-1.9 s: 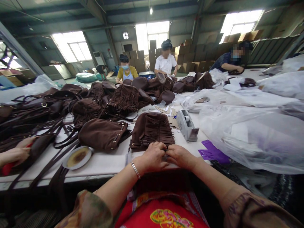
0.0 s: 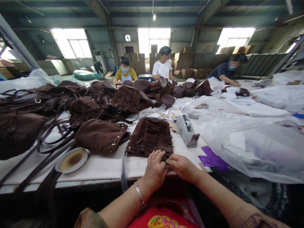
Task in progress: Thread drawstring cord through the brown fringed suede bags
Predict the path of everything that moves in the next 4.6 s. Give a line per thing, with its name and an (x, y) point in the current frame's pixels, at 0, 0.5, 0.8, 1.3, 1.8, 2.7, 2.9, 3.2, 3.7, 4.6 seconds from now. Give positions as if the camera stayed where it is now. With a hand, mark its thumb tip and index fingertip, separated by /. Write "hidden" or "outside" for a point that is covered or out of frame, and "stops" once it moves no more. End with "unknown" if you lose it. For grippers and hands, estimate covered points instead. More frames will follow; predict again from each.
small plastic-wrapped strap coil: (165, 159) (161, 155) (158, 150) (158, 151) (158, 152) (159, 152) (159, 148) (157, 149) (161, 149) (158, 157)
small cardboard strip: hidden hidden hidden hidden (170, 114) (168, 143) (173, 144) (168, 158) (165, 159) (155, 149)
left hand: (167, 167)/(168, 164) (157, 159)/(161, 154) (154, 154)/(158, 151) (155, 154)/(156, 150) (154, 154)/(156, 151) (157, 156)/(159, 155) (160, 151)/(158, 155) (159, 145)/(157, 147) (166, 150)/(161, 154) (160, 159)/(160, 161)
right hand: (169, 166)/(166, 165) (169, 154)/(165, 147) (174, 135)/(171, 132) (170, 121)/(170, 120) (169, 119)/(170, 120) (174, 147)/(173, 147) (176, 151)/(176, 153) (173, 164)/(174, 168) (167, 162)/(168, 167) (161, 156)/(161, 158)

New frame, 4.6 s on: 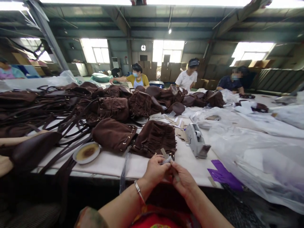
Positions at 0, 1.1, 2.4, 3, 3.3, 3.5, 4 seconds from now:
left hand: (169, 164)/(168, 166) (167, 168)/(164, 170) (169, 167)/(163, 172) (168, 168)/(165, 173) (169, 170)/(167, 170) (168, 170)/(167, 172) (167, 169)/(162, 172)
right hand: (171, 161)/(169, 164) (168, 161)/(169, 165) (169, 160)/(168, 163) (169, 166)/(169, 170) (169, 164)/(168, 167) (169, 165)/(170, 168) (169, 168)/(168, 171)

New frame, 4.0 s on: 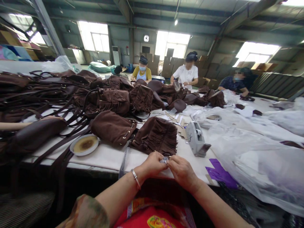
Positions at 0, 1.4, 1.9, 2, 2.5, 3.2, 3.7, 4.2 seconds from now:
piece of clear tape: hidden hidden hidden hidden (208, 145) (178, 164) (171, 166) (171, 165)
left hand: (168, 166)/(162, 168) (169, 162)/(167, 167) (169, 162)/(167, 166) (169, 162)/(167, 166) (169, 162)/(167, 166) stops
right hand: (170, 164)/(168, 168) (174, 164)/(169, 160) (209, 141)/(205, 141) (210, 138)/(208, 141) (210, 146)/(207, 148) (181, 163)/(182, 169) (171, 164)/(175, 171) (170, 164)/(175, 171)

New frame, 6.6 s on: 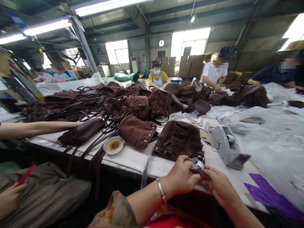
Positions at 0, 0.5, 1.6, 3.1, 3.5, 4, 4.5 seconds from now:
brown fringed suede bag: (180, 141) (177, 133) (179, 124) (187, 133) (188, 133) (189, 135) (192, 135)
small plastic-wrapped strap coil: (197, 165) (201, 150) hidden (226, 162) stops
long plastic-wrapped strap with coiled end: (144, 179) (146, 191) (156, 161) (175, 175) stops
left hand: (197, 175)/(196, 167) (150, 165)/(150, 165) (157, 138)/(160, 138) (190, 150)/(189, 152) (191, 150)/(192, 153) (189, 149)/(187, 153) (194, 153)/(193, 158)
right hand: (201, 168)/(201, 167) (198, 152)/(200, 146) (187, 144)/(184, 144) (188, 159)/(187, 157) (187, 151)/(189, 158) (184, 157)/(185, 161) (186, 156)/(187, 161)

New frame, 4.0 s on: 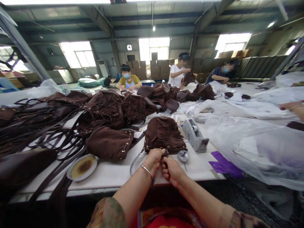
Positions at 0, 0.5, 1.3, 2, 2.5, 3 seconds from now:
right hand: (163, 157)/(164, 160) (164, 155)/(165, 160) (161, 160)/(161, 164) (170, 158)/(164, 157) (162, 149)/(155, 147) (174, 151)/(168, 144)

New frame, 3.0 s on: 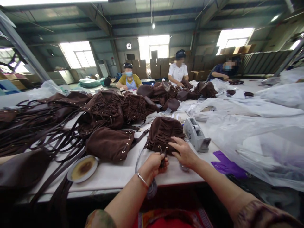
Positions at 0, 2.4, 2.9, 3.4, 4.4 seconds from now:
white wrapping sheet: hidden hidden (265, 191) (177, 160) (169, 170)

